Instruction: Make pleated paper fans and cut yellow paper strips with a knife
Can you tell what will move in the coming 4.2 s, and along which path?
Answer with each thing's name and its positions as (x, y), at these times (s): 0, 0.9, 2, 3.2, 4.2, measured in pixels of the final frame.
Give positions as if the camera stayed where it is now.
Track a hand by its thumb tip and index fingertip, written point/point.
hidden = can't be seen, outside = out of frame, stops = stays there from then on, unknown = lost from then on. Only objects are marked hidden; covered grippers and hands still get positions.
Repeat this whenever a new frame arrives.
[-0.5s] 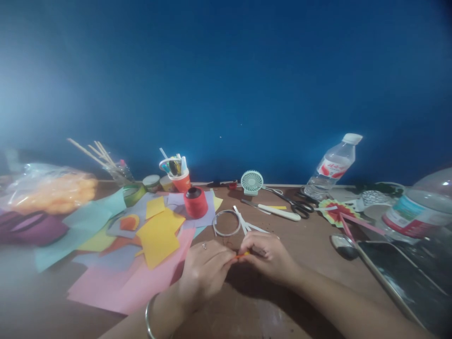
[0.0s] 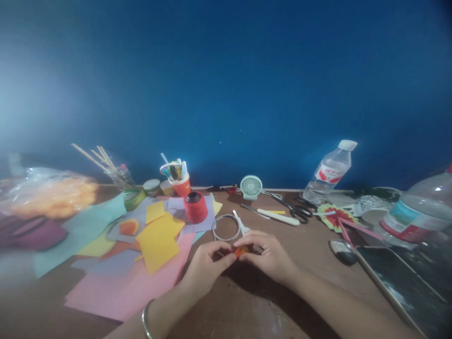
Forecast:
orange and yellow pleated paper: (239, 251) (232, 243) (237, 278) (241, 269) (248, 263)
left hand: (235, 255)/(236, 258) (233, 249)/(234, 244) (228, 264)/(234, 251) (232, 263)/(238, 267) (226, 260)/(231, 263)
right hand: (239, 258)/(234, 250) (240, 245)/(238, 244) (256, 259)/(249, 263) (258, 267)/(251, 269) (266, 263)/(264, 264)

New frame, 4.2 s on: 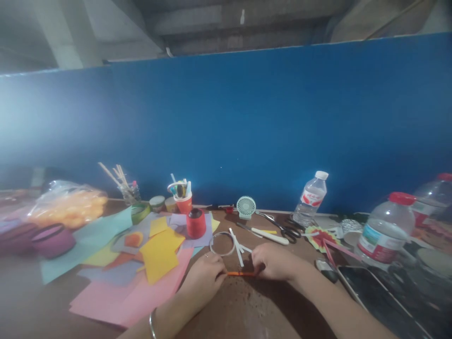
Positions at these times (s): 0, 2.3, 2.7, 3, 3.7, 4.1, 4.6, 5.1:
orange and yellow pleated paper: (242, 274) (238, 265) stops
thin roll of double-sided tape: (222, 244) (235, 222) (236, 225) (223, 222) (222, 246) (220, 245) (220, 233) (222, 235)
left hand: (223, 274)/(227, 278) (177, 241)/(171, 254) (232, 236)/(236, 236) (227, 235)/(230, 238) (224, 237)/(228, 249) (222, 237)/(223, 248) (220, 241)/(218, 251) (221, 242)/(220, 254)
right hand: (259, 279)/(257, 280) (246, 221)/(242, 223) (249, 214)/(243, 212) (234, 227)/(231, 221) (245, 216)/(246, 219) (251, 210)/(254, 212) (240, 231)/(230, 224) (231, 239)/(233, 246)

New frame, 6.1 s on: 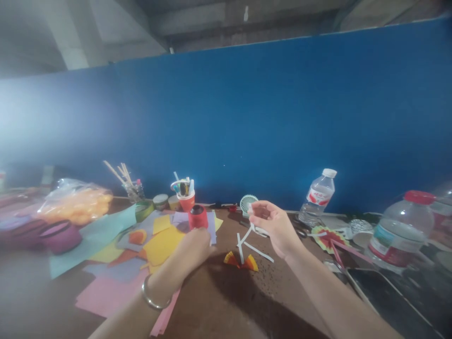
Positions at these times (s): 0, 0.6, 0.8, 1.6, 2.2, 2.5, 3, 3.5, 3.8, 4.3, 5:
orange and yellow pleated paper: (241, 263) (241, 263) (241, 263) (245, 266) (244, 252) (239, 247) (236, 237) (231, 235) (225, 226) (236, 239) (242, 246)
white strip of double-sided tape: (251, 213) (232, 226) (232, 234) (267, 229) (282, 258) (240, 238) (242, 232) (246, 218) (250, 270) (235, 233) (243, 246)
left hand: (223, 242)/(220, 242) (234, 235)/(232, 235) (235, 234)/(234, 237) (235, 257)/(237, 259) (222, 245)/(234, 242) (219, 243)/(231, 241) (234, 228)/(231, 226) (224, 221)/(223, 222) (227, 227)/(226, 221) (233, 228)/(231, 225) (234, 231)/(232, 226)
right hand: (250, 217)/(251, 207) (241, 228)/(238, 215) (237, 229)/(238, 219) (266, 207)/(268, 202) (246, 225)/(252, 223) (237, 246)/(241, 237) (234, 237)/(241, 230) (246, 220)/(246, 221) (229, 234)/(231, 232) (233, 227)/(238, 233) (234, 227)/(238, 233)

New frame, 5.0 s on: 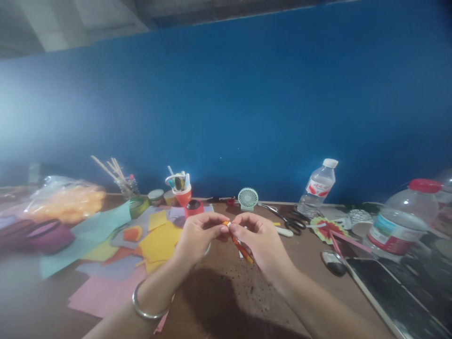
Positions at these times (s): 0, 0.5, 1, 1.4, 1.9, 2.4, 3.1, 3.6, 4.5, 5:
orange and yellow pleated paper: (239, 244) (239, 244) (241, 243) (242, 244) (239, 248) (235, 247) (237, 245) (234, 238) (235, 241) (228, 236)
white strip of double-sided tape: (240, 242) (241, 244) (234, 229) (231, 228) (227, 227) (225, 226) (226, 227) (230, 224) (230, 224) (231, 239)
left hand: (230, 227)/(228, 222) (231, 227)/(230, 223) (230, 225)/(234, 222) (230, 225)/(234, 220) (220, 219)/(221, 214) (218, 217)/(217, 216) (220, 217)/(219, 216) (228, 222)/(227, 209) (230, 225)/(229, 214) (224, 222)/(223, 205)

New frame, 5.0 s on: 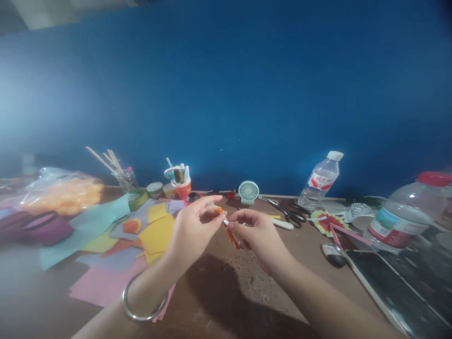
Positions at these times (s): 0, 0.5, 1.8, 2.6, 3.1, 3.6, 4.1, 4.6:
orange and yellow pleated paper: (228, 229) (228, 227) (226, 225) (223, 221) (226, 219) (225, 218) (229, 214) (223, 217)
white strip of double-sided tape: (232, 232) (239, 252) (229, 223) (229, 221) (230, 221) (230, 223) (234, 227) (230, 225)
left hand: (225, 214)/(223, 198) (226, 216)/(222, 194) (221, 208)/(212, 196) (223, 207)/(218, 195) (227, 214)/(225, 205) (226, 212)/(222, 203) (230, 217)/(222, 203) (220, 208)/(209, 198)
right hand: (229, 224)/(230, 226) (229, 226)/(233, 221) (229, 221)/(230, 231) (230, 222)/(229, 233) (230, 221)/(230, 233) (230, 221)/(231, 233) (229, 220)/(233, 233) (227, 220)/(229, 235)

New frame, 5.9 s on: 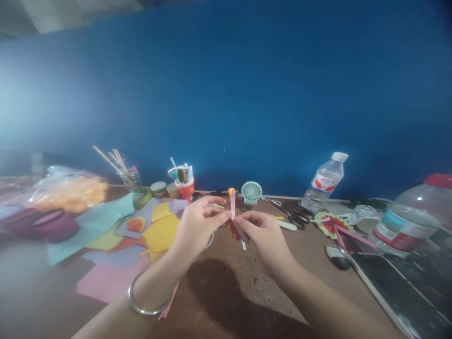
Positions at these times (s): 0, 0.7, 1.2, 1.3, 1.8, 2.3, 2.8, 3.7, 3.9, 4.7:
orange and yellow pleated paper: (233, 215) (229, 215) (228, 214) (228, 214) (230, 212) (227, 215) (227, 213) (224, 211) (223, 211) (220, 205)
white strip of double-sided tape: (234, 219) (231, 219) (231, 218) (231, 218) (233, 217) (230, 219) (229, 219) (228, 218) stops
left hand: (230, 212)/(226, 202) (226, 210)/(219, 199) (226, 208)/(219, 200) (227, 208)/(219, 200) (231, 210)/(225, 206) (229, 211)/(223, 202) (226, 209)/(220, 198) (226, 206)/(217, 197) (225, 206)/(217, 197) (222, 201)/(212, 191)
right hand: (235, 219)/(233, 229) (232, 220)/(229, 232) (234, 221)/(232, 233) (234, 222)/(232, 233) (233, 218)/(234, 232) (233, 220)/(232, 233) (231, 220)/(234, 240) stops

